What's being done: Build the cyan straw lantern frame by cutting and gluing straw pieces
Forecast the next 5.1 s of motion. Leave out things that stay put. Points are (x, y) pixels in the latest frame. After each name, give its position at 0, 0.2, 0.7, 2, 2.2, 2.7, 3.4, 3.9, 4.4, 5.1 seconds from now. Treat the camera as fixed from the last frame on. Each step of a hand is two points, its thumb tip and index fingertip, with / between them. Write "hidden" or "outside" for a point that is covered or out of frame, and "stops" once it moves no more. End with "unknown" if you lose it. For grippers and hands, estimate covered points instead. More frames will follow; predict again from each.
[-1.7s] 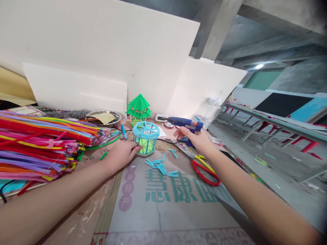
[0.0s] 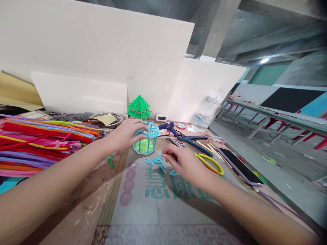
short cyan straw piece: (161, 154) (159, 152) (151, 139) stops
left hand: (147, 137)/(149, 133) (145, 138)/(146, 135) (145, 139)/(146, 139) (145, 140)/(149, 137) (144, 140)/(152, 137) (143, 141)/(151, 140) (143, 138)/(150, 135) (142, 135)/(145, 134) (145, 139)/(143, 140) (146, 140)/(144, 140)
right hand: (165, 156)/(164, 159) (163, 154)/(165, 158) (151, 143)/(154, 149) (150, 147)/(153, 153) (150, 146)/(153, 151) (151, 145)/(153, 151) (153, 141)/(153, 149) (153, 146)/(153, 149) (153, 147)/(151, 150) (153, 147)/(151, 151)

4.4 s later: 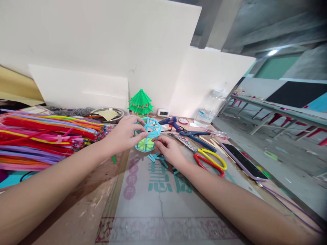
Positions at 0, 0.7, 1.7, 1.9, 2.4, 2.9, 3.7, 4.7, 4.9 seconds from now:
short cyan straw piece: hidden hidden (151, 160) (151, 154) (154, 138) (151, 139) (150, 138) (149, 132) (149, 132)
left hand: (148, 134)/(146, 135) (149, 135)/(146, 135) (144, 128)/(145, 128) (146, 133)/(146, 131) (145, 134)/(145, 133) (146, 135)/(146, 135) (146, 135)/(146, 135) (142, 129)/(144, 129) (143, 128)/(146, 127)
right hand: (155, 142)/(153, 145) (155, 142)/(153, 146) (155, 158)/(154, 160) (157, 154)/(153, 155) (155, 141)/(156, 145) (152, 141)/(152, 146) (153, 138)/(152, 147) (145, 162)/(148, 165) (149, 155)/(153, 159)

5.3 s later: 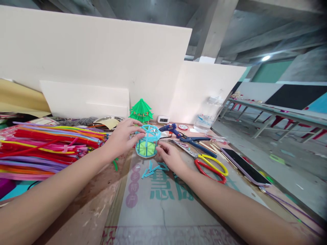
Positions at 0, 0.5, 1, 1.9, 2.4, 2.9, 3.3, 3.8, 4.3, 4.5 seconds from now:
left hand: (144, 135)/(145, 134) (148, 140)/(147, 143) (147, 141)/(146, 144) (141, 127)/(137, 134) (140, 131)/(143, 131) (134, 124)/(138, 123) (138, 130)/(141, 132) (144, 141)/(150, 139) (148, 140)/(147, 145) (148, 142)/(147, 145)
right hand: (157, 148)/(154, 145) (156, 151)/(155, 156) (156, 152)/(155, 157) (156, 151)/(156, 157) (156, 151)/(155, 156) (156, 151)/(156, 157) (156, 151)/(156, 157) (156, 150)/(157, 156) (156, 151)/(155, 155) (156, 151)/(153, 153)

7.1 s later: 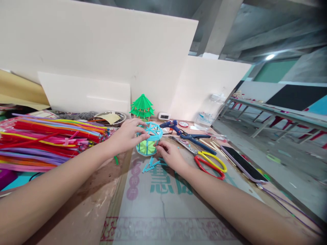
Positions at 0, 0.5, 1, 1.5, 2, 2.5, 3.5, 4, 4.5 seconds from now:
dark blue hot glue gun: (171, 125) (171, 125) (171, 125) (170, 124) (185, 114) (181, 135) (177, 138) stops
left hand: (149, 136)/(147, 137) (148, 135)/(147, 136) (146, 137)/(146, 135) (145, 139)/(147, 126) (143, 137)/(147, 129) (147, 139)/(148, 136) stops
right hand: (157, 147)/(156, 150) (166, 141)/(165, 144) (177, 137)/(177, 130) (170, 133)/(173, 129) (180, 120)/(179, 122) (175, 143)/(175, 145) (171, 146)/(173, 146) (171, 146)/(172, 146) (170, 148)/(175, 148)

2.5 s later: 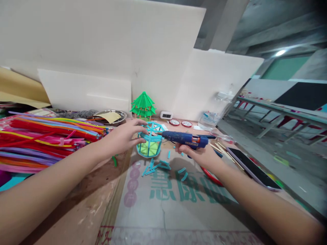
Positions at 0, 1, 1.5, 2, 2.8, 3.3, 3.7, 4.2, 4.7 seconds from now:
dark blue hot glue gun: (185, 140) (181, 143) stops
right hand: (177, 146)/(178, 147) (173, 149)/(175, 149) (173, 149)/(174, 149) (172, 151)/(177, 151) (174, 148)/(176, 150) (174, 149)/(177, 151) (174, 148)/(175, 149) (173, 148)/(174, 144) (172, 150)/(173, 144)

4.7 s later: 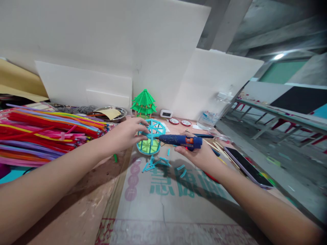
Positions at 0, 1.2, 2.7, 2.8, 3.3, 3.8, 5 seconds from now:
dark blue hot glue gun: (181, 142) (199, 121) (175, 123) stops
left hand: (147, 138)/(148, 135) (146, 135)/(146, 132) (140, 135)/(137, 139) (142, 130)/(141, 130) (147, 132)/(147, 132) (149, 134)/(148, 134) (150, 138)/(148, 139)
right hand: (173, 147)/(174, 142) (193, 125)/(188, 131) (160, 165)/(158, 164) (161, 159)/(159, 160) (155, 142)/(157, 142) (158, 146)/(159, 146) (157, 144)/(157, 150)

